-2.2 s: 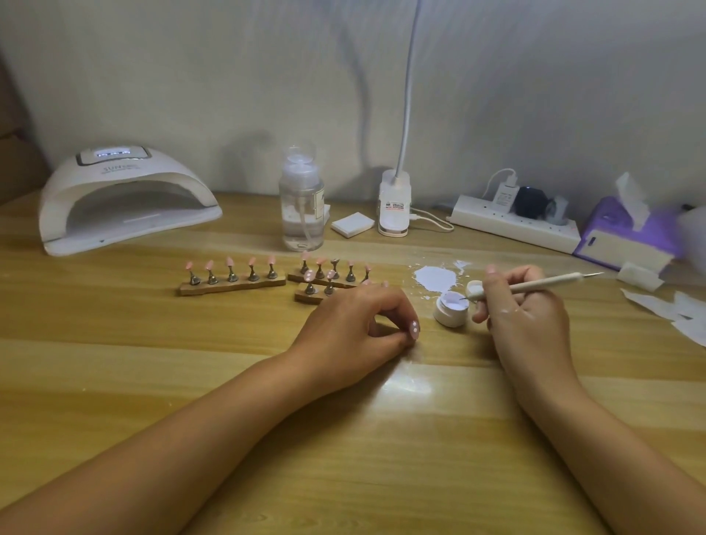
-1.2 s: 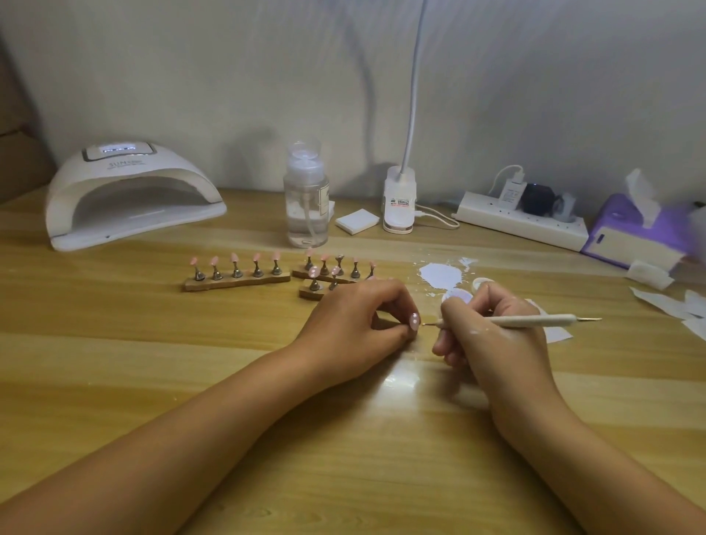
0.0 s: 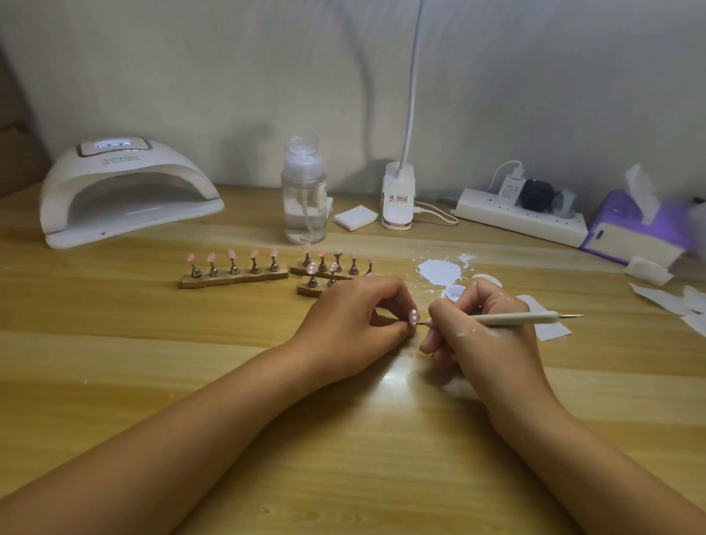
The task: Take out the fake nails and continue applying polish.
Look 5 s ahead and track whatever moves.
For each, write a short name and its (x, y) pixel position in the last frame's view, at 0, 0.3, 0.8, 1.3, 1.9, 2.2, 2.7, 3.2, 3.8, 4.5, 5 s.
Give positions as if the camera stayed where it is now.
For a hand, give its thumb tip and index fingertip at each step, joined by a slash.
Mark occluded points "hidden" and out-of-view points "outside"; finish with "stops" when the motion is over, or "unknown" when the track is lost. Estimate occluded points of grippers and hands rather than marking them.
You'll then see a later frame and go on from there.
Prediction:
white dotting pen: (502, 319) (503, 318) (503, 318) (505, 319) (536, 323) (511, 319) (546, 315) (544, 315) (537, 316) (535, 314) (561, 275)
pink fake nail on metal peg: (413, 318) (413, 318) (413, 318) (414, 318) (416, 322) (413, 316) (415, 310) (347, 255) (353, 277) hidden hidden
left hand: (411, 325)/(417, 322) (410, 324)/(418, 322) (411, 326)/(417, 322) (410, 326)/(417, 322) (411, 329)/(418, 325) (413, 324)/(417, 318) (420, 315)/(420, 314) (359, 258)/(352, 255) (363, 280)/(358, 276) (370, 283)/(367, 277) (414, 309)/(411, 302)
right hand: (427, 314)/(454, 320) (431, 314)/(456, 321) (432, 315)/(454, 321) (434, 314)/(458, 320) (456, 291)/(475, 313) (444, 296)/(459, 313) (478, 280)/(496, 297) (472, 280)/(487, 300) (464, 284)/(479, 303) (466, 282)/(479, 301) (513, 237)/(507, 259)

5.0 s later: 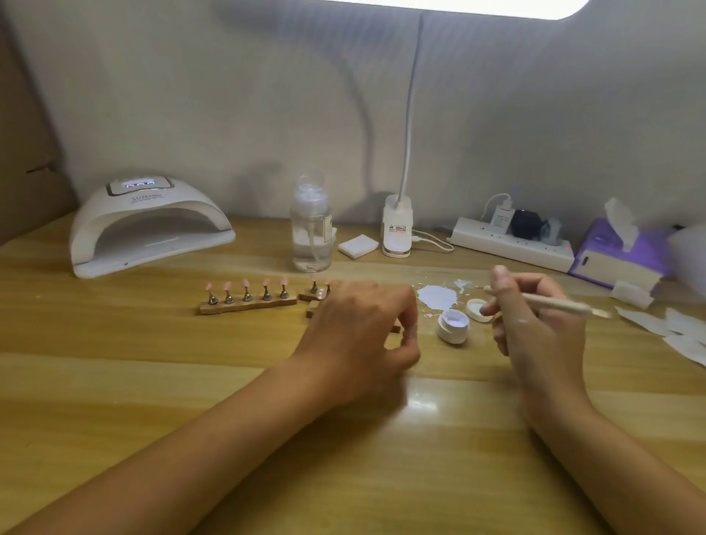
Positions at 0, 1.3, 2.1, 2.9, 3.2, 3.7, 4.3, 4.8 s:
white dotting pen: (544, 301) (517, 335) (503, 336) (502, 336) (501, 336) (524, 295) (508, 298) (512, 330)
left hand: (414, 333)/(410, 326) (419, 351)/(424, 349) stops
right hand: (500, 267)/(496, 286) (451, 297)/(468, 311) (441, 324)/(462, 335) (440, 323)/(462, 335) (440, 323)/(462, 335) (490, 278)/(475, 299) (467, 290)/(473, 308) (451, 304)/(466, 319)

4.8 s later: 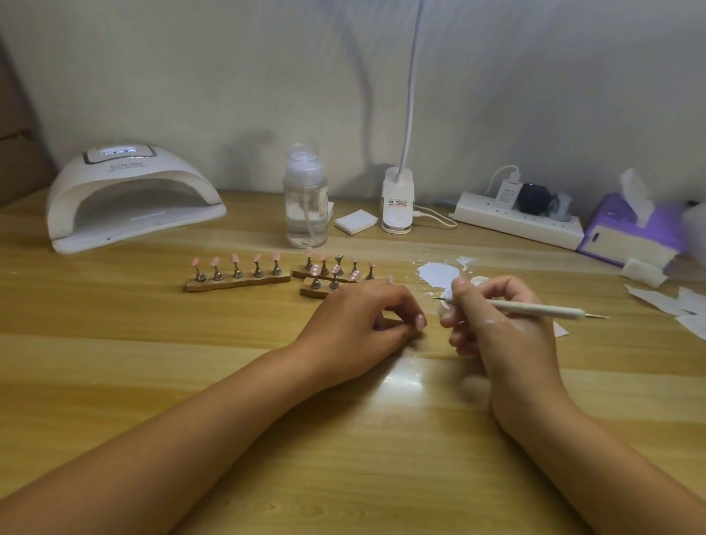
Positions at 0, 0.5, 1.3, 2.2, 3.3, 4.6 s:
white dotting pen: (521, 308) (507, 316) (505, 317) (507, 316) (506, 317) (553, 278)
right hand: (455, 280)/(471, 296) (443, 304)/(468, 318) (442, 307)/(464, 320) (443, 302)/(463, 315) (442, 306)/(464, 319) (529, 246)/(498, 270)

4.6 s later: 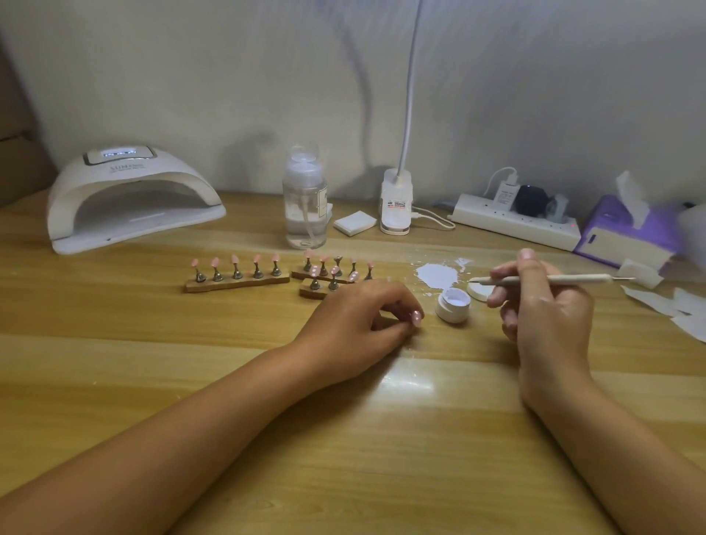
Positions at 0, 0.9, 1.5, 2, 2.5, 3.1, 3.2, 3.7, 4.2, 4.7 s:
white dotting pen: (549, 279) (523, 280) (530, 279) (515, 315) (502, 318) stops
right hand: (526, 247)/(495, 271) (495, 255)/(492, 284) (507, 248)/(495, 279) (445, 297)/(470, 312) (435, 312)/(460, 325) (435, 314)/(455, 327) (434, 314)/(454, 327) (437, 313)/(456, 326) (431, 275)/(453, 297) (442, 312)/(463, 326)

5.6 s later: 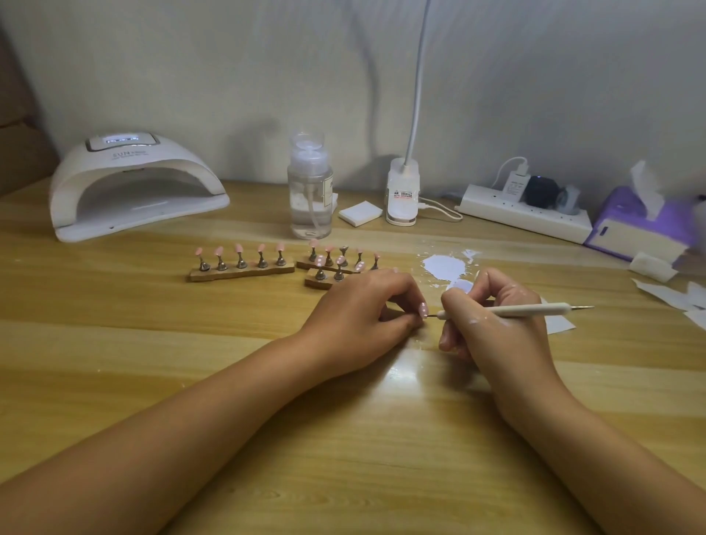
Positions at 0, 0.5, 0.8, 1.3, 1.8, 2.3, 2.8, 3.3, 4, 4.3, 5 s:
white dotting pen: (511, 311) (529, 310) (522, 305) (530, 265) (529, 267) (560, 276) (528, 306) (520, 311) stops
right hand: (446, 304)/(464, 315) (457, 277)/(481, 291) (470, 260)/(481, 266) (490, 250)/(496, 275) (485, 252)/(495, 276) (486, 251)/(503, 273) (457, 279)/(474, 292) (450, 295)/(476, 308) stops

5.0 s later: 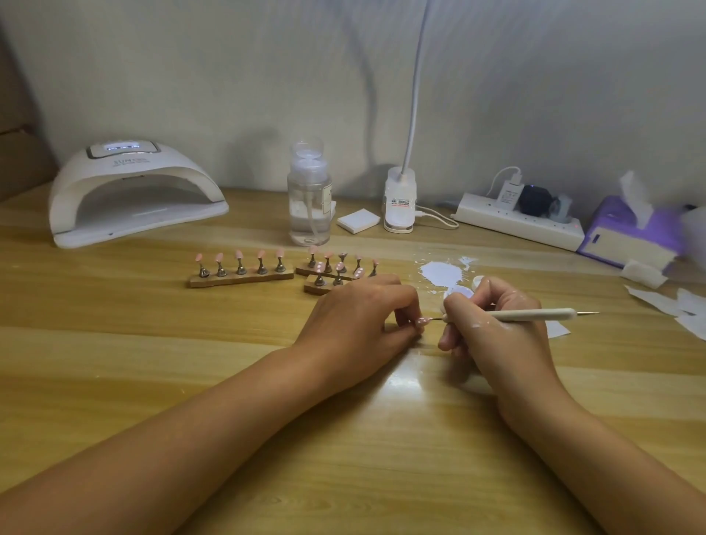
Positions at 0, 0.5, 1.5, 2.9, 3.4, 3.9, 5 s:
white dotting pen: (515, 315) (542, 318) (511, 309) (492, 322) (496, 319) (497, 319) (467, 327)
pink fake nail on metal peg: (357, 272) (357, 272) (357, 272) (357, 272) (357, 272) (357, 272) (380, 297)
pink fake nail on metal peg: (422, 321) (421, 320) (425, 308) (434, 279) (444, 275) (444, 278) hidden
wooden nail holder bar: (319, 289) (319, 289) (319, 289) (319, 289) (319, 289) (319, 289) (373, 300)
left hand: (423, 322)/(414, 324) (421, 324)/(426, 320) (421, 316)/(432, 310) (412, 295)/(418, 262) (431, 311)/(407, 256) (305, 303)/(288, 291) (335, 315)/(326, 295)
right hand: (448, 304)/(470, 316) (469, 272)/(491, 292) (476, 259)/(461, 266) (438, 292)/(439, 294) (443, 290)/(445, 287) (438, 297)/(443, 294) (414, 303)/(412, 300)

